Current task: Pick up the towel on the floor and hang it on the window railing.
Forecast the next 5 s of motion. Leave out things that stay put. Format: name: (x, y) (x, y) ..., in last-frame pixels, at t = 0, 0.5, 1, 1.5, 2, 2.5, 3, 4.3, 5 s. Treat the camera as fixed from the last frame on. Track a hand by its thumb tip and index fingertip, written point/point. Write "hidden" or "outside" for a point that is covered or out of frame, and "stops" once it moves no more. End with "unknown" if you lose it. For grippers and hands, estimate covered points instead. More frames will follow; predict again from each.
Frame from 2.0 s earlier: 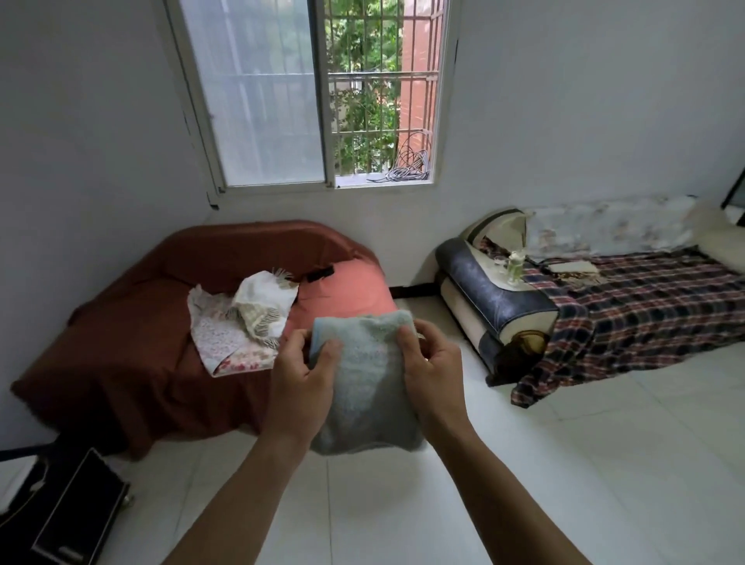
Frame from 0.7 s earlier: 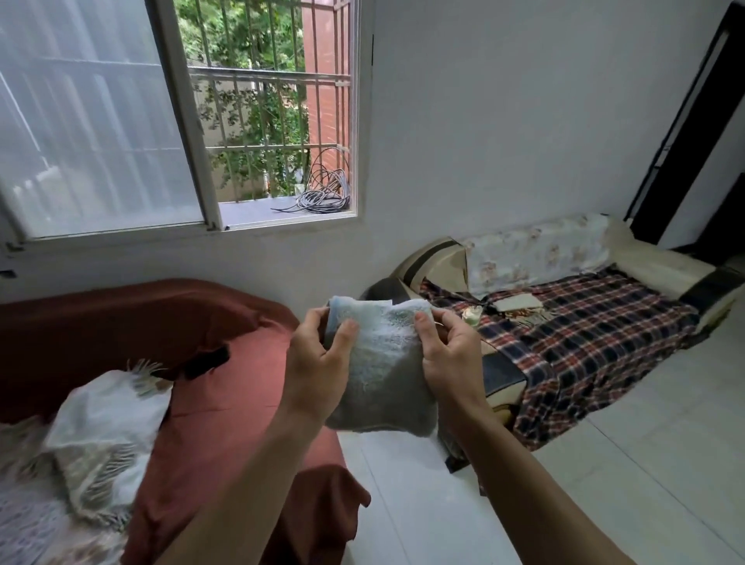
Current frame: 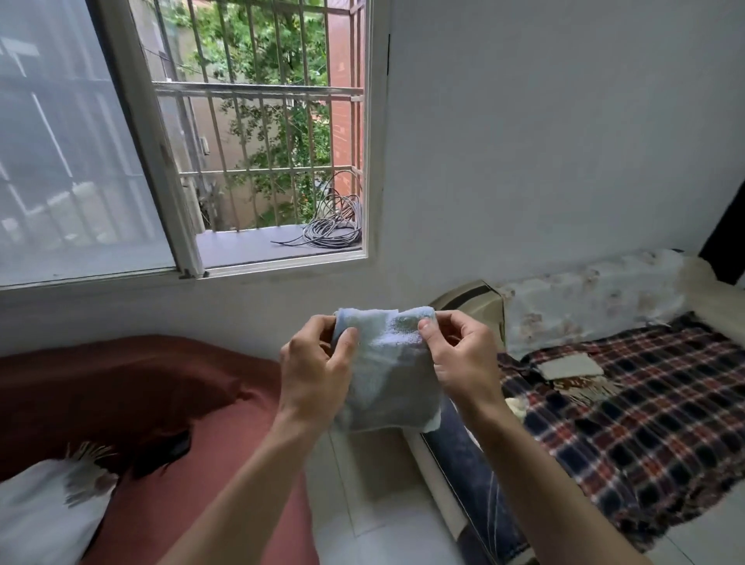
light blue towel: (389, 369) (339, 244) (328, 181) (314, 137) (282, 107) (269, 77) (270, 95) (269, 98) (270, 101)
left hand: (353, 327)/(348, 332) (313, 217)/(314, 213) (310, 156)/(307, 154) (297, 114)/(296, 109) (265, 82)/(262, 77) (251, 52)/(250, 48) (257, 71)/(254, 70) (254, 72)/(252, 67) (258, 74)/(254, 86)
right hand: (423, 318)/(418, 325) (356, 211)/(353, 215) (338, 156)/(337, 157) (325, 112)/(321, 111) (293, 83)/(291, 79) (279, 50)/(278, 48) (276, 73)/(279, 74) (276, 75)/(282, 77) (277, 77)/(280, 85)

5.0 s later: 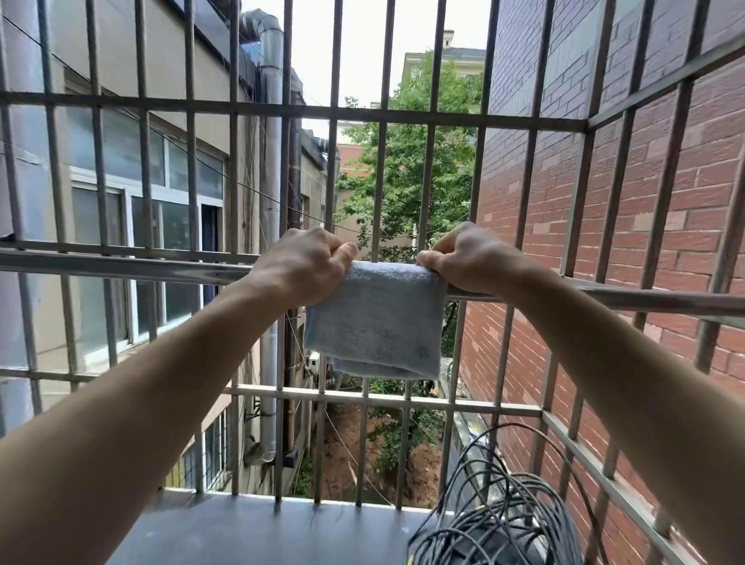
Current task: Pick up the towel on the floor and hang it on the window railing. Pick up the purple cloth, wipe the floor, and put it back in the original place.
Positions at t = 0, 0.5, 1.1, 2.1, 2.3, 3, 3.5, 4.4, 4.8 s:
light blue towel: (378, 318) (379, 316) (383, 316) (384, 316) (381, 316) (402, 338) (402, 338) hidden hidden
left hand: (357, 242)/(341, 270) (365, 281)/(361, 260) (378, 277)/(369, 257) (374, 278)/(364, 255) (372, 274)/(359, 251) (316, 313)/(322, 303) unknown
right hand: (415, 252)/(420, 271) (413, 300)/(409, 266) (408, 302)/(414, 273) (409, 301)/(415, 271) (410, 294)/(419, 257) (502, 300)/(479, 294) (316, 543)/(237, 443) unknown

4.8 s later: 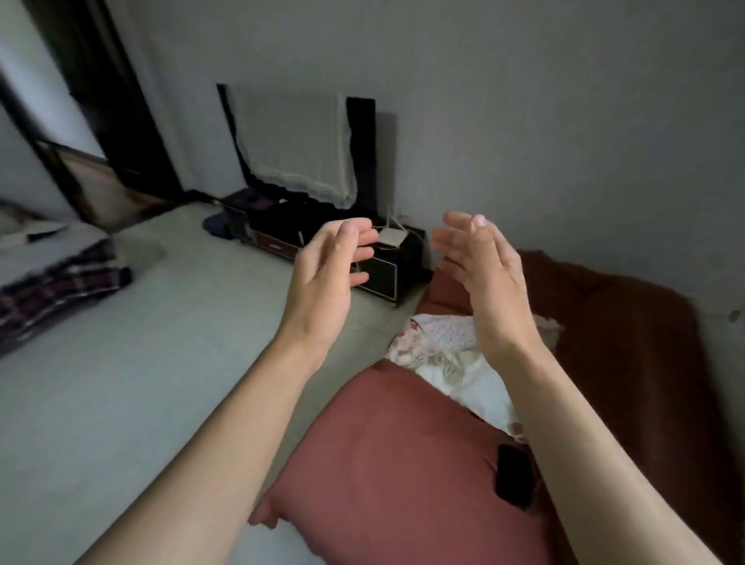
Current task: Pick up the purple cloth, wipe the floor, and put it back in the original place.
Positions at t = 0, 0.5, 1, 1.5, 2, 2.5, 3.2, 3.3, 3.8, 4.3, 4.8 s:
left hand: (348, 227)/(374, 224) (34, 228)/(76, 222) outside (5, 167)/(37, 171) (85, 126)/(103, 128) (121, 109)/(131, 110) (179, 103)/(186, 105) (185, 101)/(192, 103) (218, 119)/(221, 119) (236, 156)/(239, 155) (248, 187)/(247, 184)
right hand: (477, 220)/(441, 219) (181, 203)/(172, 208) (35, 183)/(34, 192) (93, 152)/(87, 158) (142, 119)/(142, 124) (160, 101)/(158, 105) (210, 98)/(209, 100) (217, 96)/(216, 98) (237, 118)/(237, 122) (251, 152)/(251, 154) (262, 185)/(260, 187)

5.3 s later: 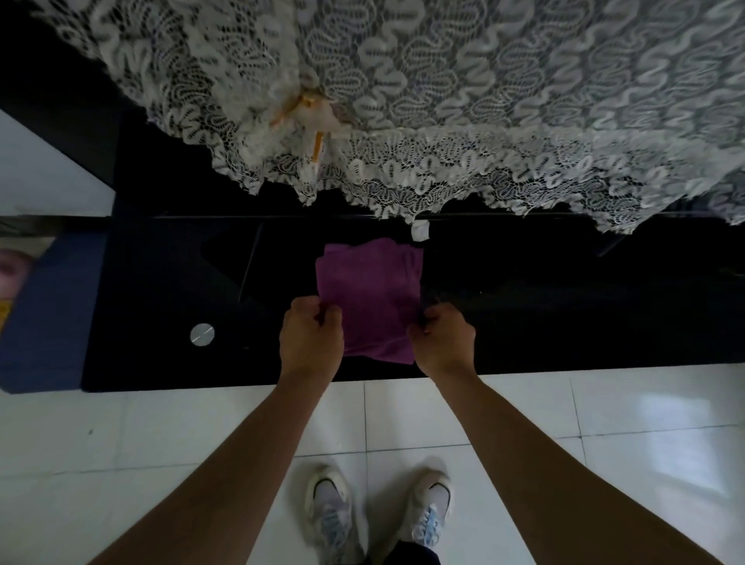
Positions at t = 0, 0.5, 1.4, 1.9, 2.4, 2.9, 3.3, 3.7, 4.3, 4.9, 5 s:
purple cloth: (370, 299) (377, 309) (431, 318) outside hidden hidden hidden hidden hidden hidden hidden
left hand: (330, 308)/(329, 325) (350, 300)/(333, 292) (436, 290)/(445, 275) outside unknown
right hand: (418, 331)/(419, 329) (419, 351)/(421, 347) (467, 294)/(433, 309) outside unknown

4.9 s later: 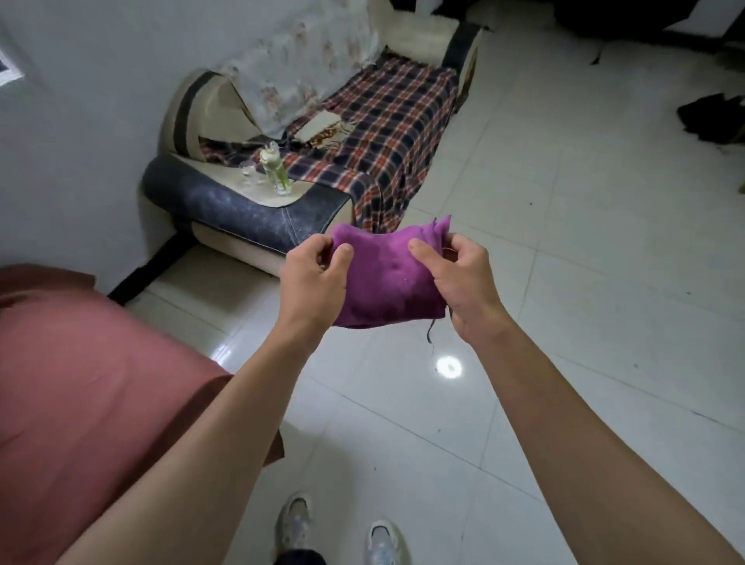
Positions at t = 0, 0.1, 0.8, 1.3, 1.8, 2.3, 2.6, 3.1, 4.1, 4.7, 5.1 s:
purple cloth: (389, 275) (392, 252) (343, 225) (359, 245) (378, 290) (376, 336) (366, 342) (370, 368) (378, 375) (373, 390) (385, 375)
left hand: (346, 242)/(350, 258) (352, 223)/(354, 240) (321, 197)/(327, 199) (342, 221)/(345, 225) (367, 266)/(371, 269) (367, 317)/(368, 321) (359, 325)/(360, 327) (363, 352)/(365, 351) (365, 373)/(371, 364) (358, 387)/(364, 380) (356, 363)/(358, 354)
right hand: (411, 239)/(415, 239) (411, 225)/(417, 220) (373, 216)/(375, 230) (383, 232)/(384, 243) (394, 285)/(395, 291) (386, 331)/(391, 333) (380, 337)/(383, 338) (381, 366)/(384, 366) (372, 370)/(382, 360) (366, 386)/(377, 378) (376, 368)/(392, 363)

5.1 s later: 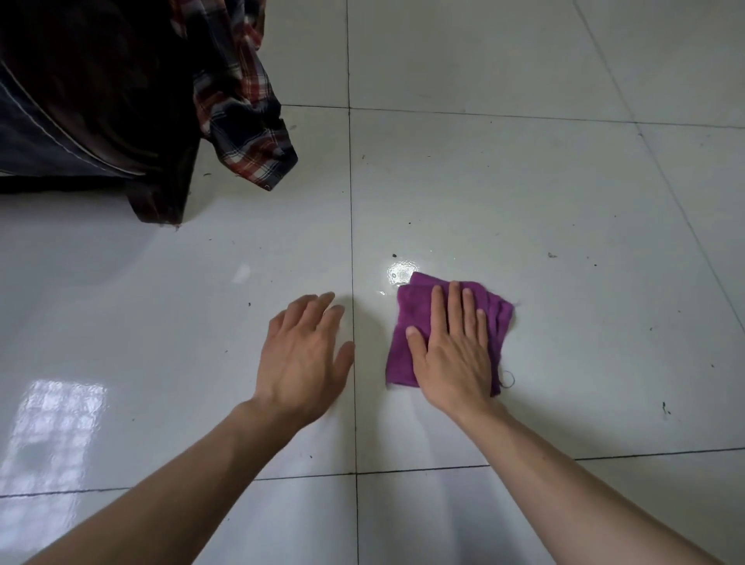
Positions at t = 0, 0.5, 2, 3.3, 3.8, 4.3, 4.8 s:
purple cloth: (447, 334) (401, 358) (388, 359) (354, 185) (401, 240) (409, 389) (452, 311)
left hand: (346, 346)/(336, 315) (345, 320)/(341, 305) (370, 359)/(373, 324) (357, 185)/(343, 157) (407, 249)/(393, 212) (412, 420)/(394, 364) (454, 326)/(446, 279)
right hand: (413, 326)/(441, 291) (367, 359)/(368, 320) (347, 393)/(351, 330) (349, 201)/(353, 159) (398, 257)/(399, 218) (396, 423)/(405, 363) (451, 335)/(452, 284)

